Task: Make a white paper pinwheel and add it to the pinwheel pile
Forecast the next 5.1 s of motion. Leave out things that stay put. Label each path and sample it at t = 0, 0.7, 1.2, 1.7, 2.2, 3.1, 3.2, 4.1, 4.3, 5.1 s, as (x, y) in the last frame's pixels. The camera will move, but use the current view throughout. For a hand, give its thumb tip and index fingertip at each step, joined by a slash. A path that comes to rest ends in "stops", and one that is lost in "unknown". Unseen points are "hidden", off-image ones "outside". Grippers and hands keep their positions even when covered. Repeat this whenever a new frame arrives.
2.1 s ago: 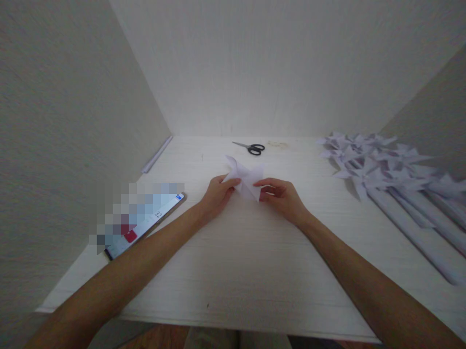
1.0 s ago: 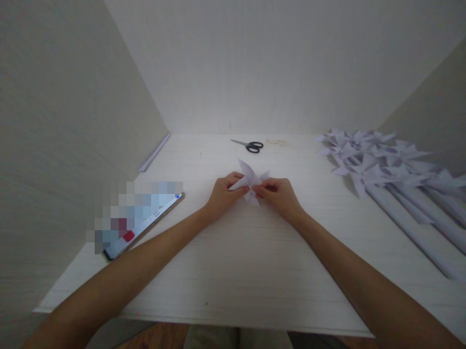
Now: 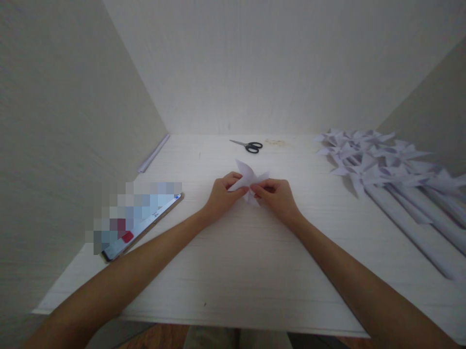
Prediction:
white paper pinwheel: (248, 182) (252, 185) (254, 182) (255, 183) (256, 191) (238, 217) (237, 216) (256, 177) (250, 175) (254, 178)
thin wooden toothpick: (199, 155) (199, 155) (199, 155) (199, 155) (199, 155) hidden hidden (280, 174) (260, 185) (258, 182)
left hand: (249, 187)/(251, 190) (250, 191)/(253, 190) (254, 188)/(252, 186) (252, 186)/(253, 186) (252, 190)/(254, 190) (223, 217)/(236, 222) (222, 219)/(233, 222) (254, 181)/(254, 183) (248, 179)/(248, 183) (252, 182)/(251, 179)
right hand: (251, 187)/(254, 194) (254, 190)/(268, 166) (255, 185)/(272, 170) (255, 186)/(271, 171) (279, 171)/(276, 174) (193, 156)/(197, 155) (196, 154)/(197, 154) (287, 170)/(287, 167) (265, 189)/(261, 188) (264, 189)/(260, 187)

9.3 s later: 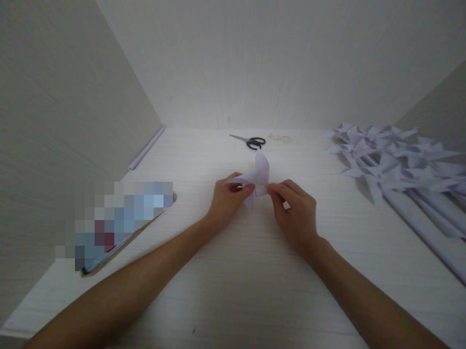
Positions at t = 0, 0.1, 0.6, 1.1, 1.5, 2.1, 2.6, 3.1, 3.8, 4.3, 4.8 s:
right hand: (273, 191)/(262, 191) (272, 191)/(263, 191) (269, 189)/(266, 193) (268, 190)/(265, 193) (268, 192)/(265, 194) (268, 189)/(267, 194) (266, 191)/(265, 193) (273, 187)/(273, 187) (270, 191)/(268, 193) stops

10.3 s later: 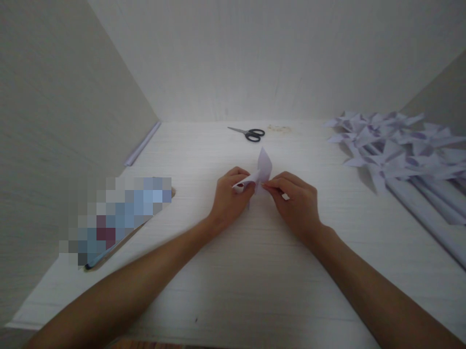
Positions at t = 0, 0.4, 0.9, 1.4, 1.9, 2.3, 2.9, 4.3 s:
thin wooden toothpick: (261, 183) (263, 183) (263, 181) (261, 185) (265, 177) (267, 175) (270, 174) (265, 181)
right hand: (268, 185)/(264, 191) (266, 185)/(265, 191) (266, 184)/(264, 187) (265, 189)/(260, 191) (270, 180)/(266, 179) (271, 178)/(268, 177) (274, 177)/(271, 175) (270, 183)/(265, 188)

